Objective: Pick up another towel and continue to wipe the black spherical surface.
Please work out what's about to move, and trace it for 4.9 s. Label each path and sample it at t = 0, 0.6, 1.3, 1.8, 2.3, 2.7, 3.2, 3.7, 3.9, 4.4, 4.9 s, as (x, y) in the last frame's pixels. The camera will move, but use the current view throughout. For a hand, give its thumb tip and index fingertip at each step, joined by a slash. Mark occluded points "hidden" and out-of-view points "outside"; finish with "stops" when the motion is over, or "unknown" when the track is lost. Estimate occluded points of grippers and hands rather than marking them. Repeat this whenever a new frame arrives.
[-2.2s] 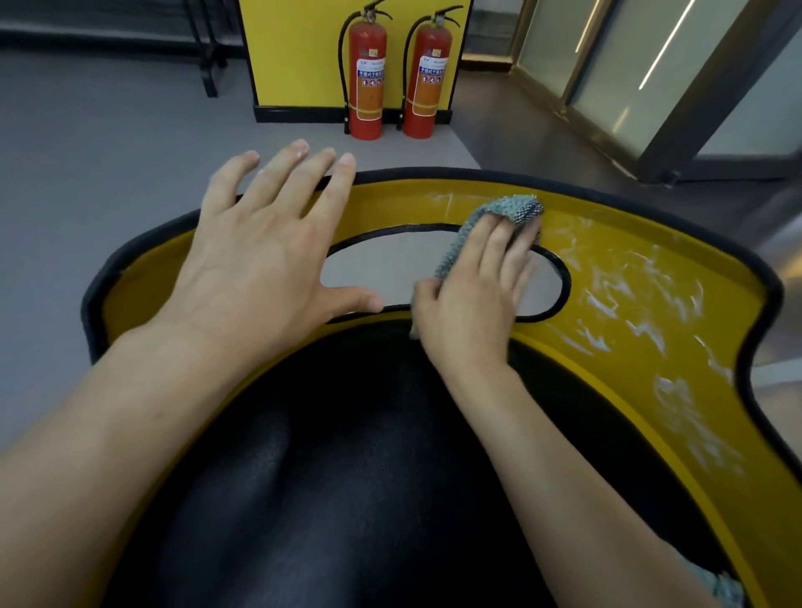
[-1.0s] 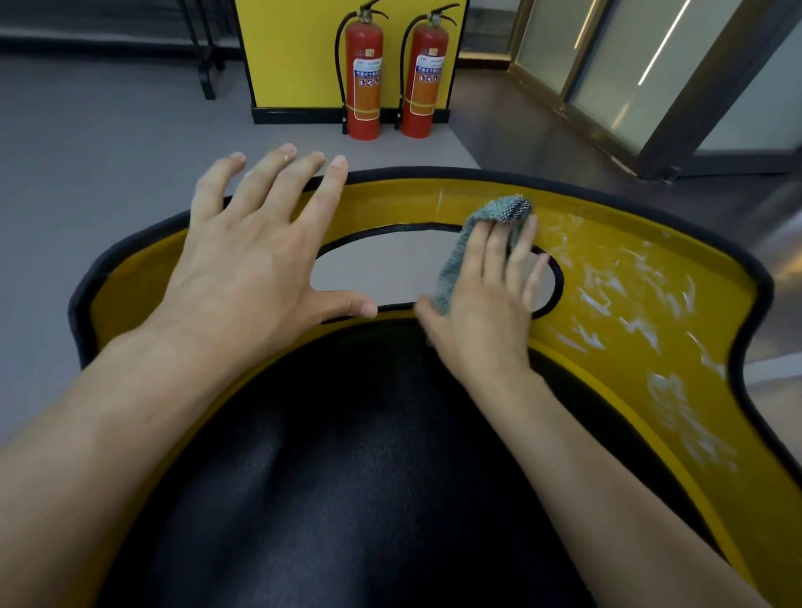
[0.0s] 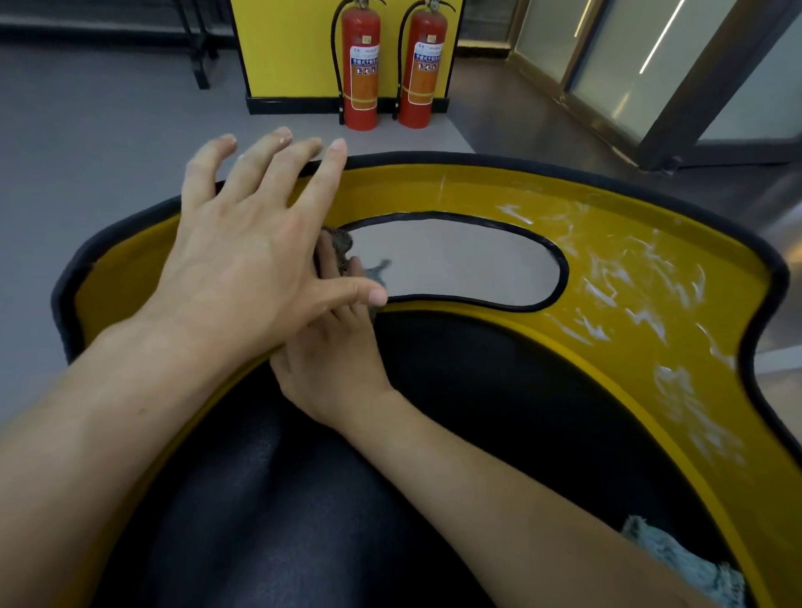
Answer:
gray-green towel: (341, 248) (554, 227) (540, 224) (484, 241) (494, 244) (502, 228) (503, 221) (514, 247) (528, 244) (490, 229) (449, 225)
left hand: (392, 279)/(328, 136) (398, 267)/(332, 135) (398, 259)/(330, 134) (440, 265)/(468, 204) (467, 273)/(479, 200) (507, 278)/(483, 207) (535, 269)/(490, 211) (600, 288)/(552, 226) (587, 292)/(540, 233) (550, 274)/(490, 222) (491, 259)/(425, 208)
right hand: (285, 333)/(287, 253) (488, 277)/(566, 218) (483, 287)/(531, 210) (513, 274)/(501, 203) (586, 295)/(561, 222) (659, 288)/(659, 172) (666, 272)/(651, 173) (680, 250)/(652, 170) (682, 251)/(652, 170) (687, 243)/(655, 172) (686, 243)/(653, 174)

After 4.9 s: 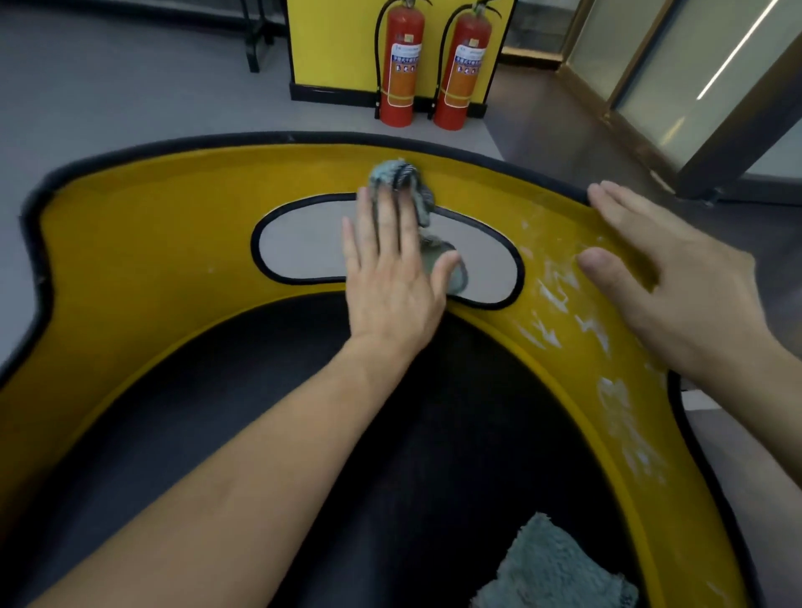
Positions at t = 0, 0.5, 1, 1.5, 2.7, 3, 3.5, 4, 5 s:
gray-green towel: (411, 211) (496, 261) (405, 227) (466, 206) (501, 240) (498, 200) (497, 201) (534, 226) (589, 311)
left hand: (447, 248)/(391, 192) (554, 308)/(519, 241) (482, 244)/(425, 193) (519, 272)/(464, 201) (608, 285)/(557, 219) (553, 255)/(498, 200) (555, 255)/(496, 201) (575, 301)/(533, 222) (596, 369)/(615, 297)
right hand: (596, 243)/(594, 178) (592, 244)/(596, 180) (595, 242)/(597, 180) (605, 234)/(599, 179) (630, 231)/(607, 185) (632, 228)/(606, 183) (633, 226)/(610, 180) (669, 251)/(634, 202) (623, 437)/(714, 333)

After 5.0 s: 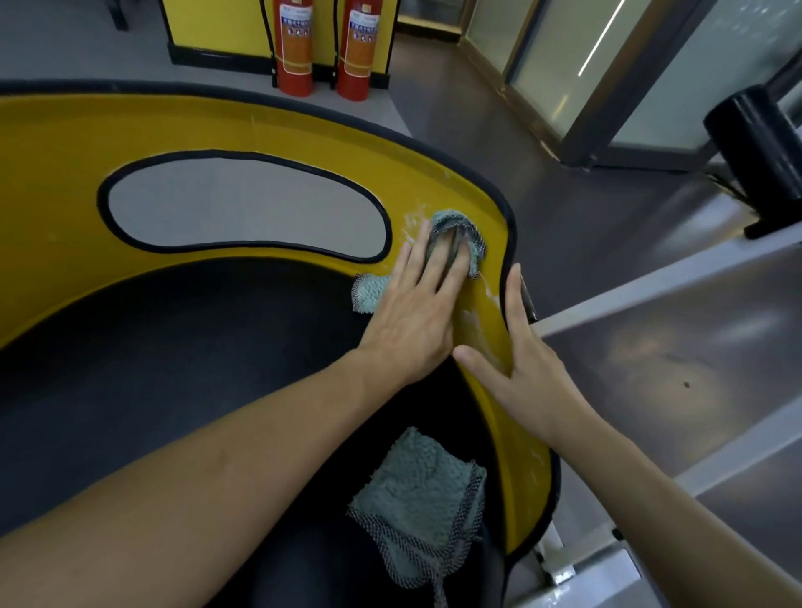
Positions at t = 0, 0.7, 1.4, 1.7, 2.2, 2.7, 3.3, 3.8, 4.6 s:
gray-green towel: (439, 251) (452, 234) (389, 185) (416, 209) (414, 218) (398, 190) (447, 242) (403, 230) (366, 185)
left hand: (449, 300)/(458, 237) (484, 300)/(474, 223) (438, 227)/(397, 168) (448, 250)/(417, 189) (445, 257)/(415, 200) (435, 224)/(397, 175) (506, 283)/(489, 224) (420, 277)/(402, 217) (403, 233)/(364, 175)

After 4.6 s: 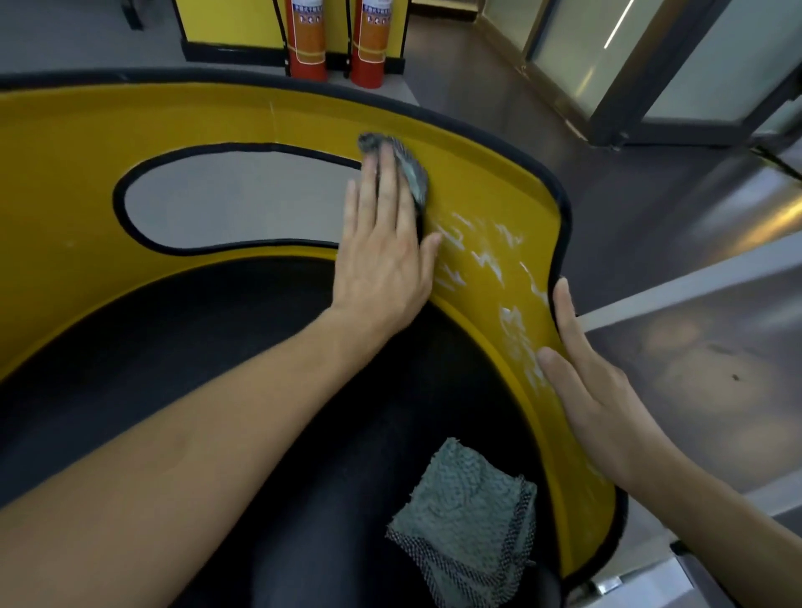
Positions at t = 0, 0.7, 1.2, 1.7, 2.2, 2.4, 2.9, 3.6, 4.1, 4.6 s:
gray-green towel: (396, 176) (411, 271) (414, 277) (416, 272) (422, 286) (445, 239) (417, 269) (416, 283) (403, 280) (445, 246)
left hand: (437, 227)/(393, 164) (460, 306)/(434, 261) (488, 312)/(448, 265) (501, 323)/(441, 259) (527, 330)/(455, 283) (534, 294)/(470, 219) (522, 309)/(452, 244) (515, 321)/(444, 272) (481, 311)/(415, 267) (516, 309)/(474, 234)

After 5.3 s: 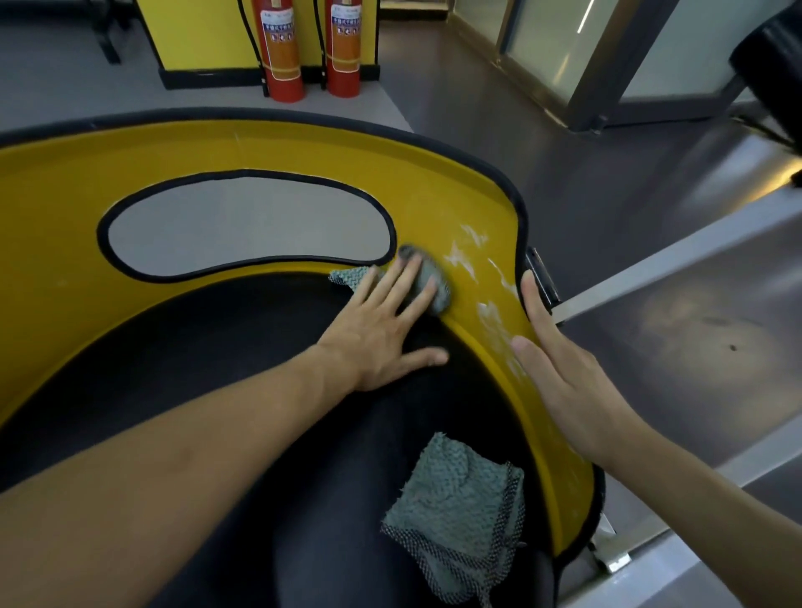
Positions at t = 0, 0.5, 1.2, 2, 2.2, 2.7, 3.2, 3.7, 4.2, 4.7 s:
gray-green towel: (409, 277) (436, 245) (404, 262) (421, 247) (421, 249) (418, 285) (436, 277) (450, 272) (462, 225) (385, 159)
left hand: (450, 344)/(432, 274) (459, 324)/(451, 237) (436, 322)/(400, 246) (461, 284)/(428, 220) (456, 309)/(440, 242) (459, 342)/(447, 279) (483, 345)/(462, 275) (518, 330)/(484, 266) (509, 295)/(484, 222) (464, 210)/(404, 155)

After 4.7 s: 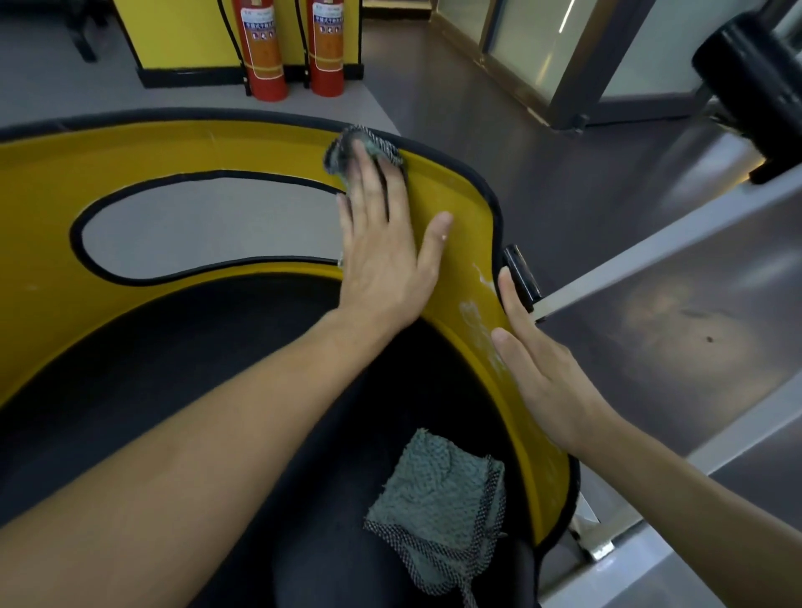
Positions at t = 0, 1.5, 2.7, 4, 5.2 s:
gray-green towel: (362, 159) (387, 285) (401, 294) (394, 293) (447, 260)
left hand: (441, 209)/(381, 155) (456, 321)/(414, 292) (453, 262)/(410, 264) (467, 352)/(429, 294) (505, 353)/(480, 262)

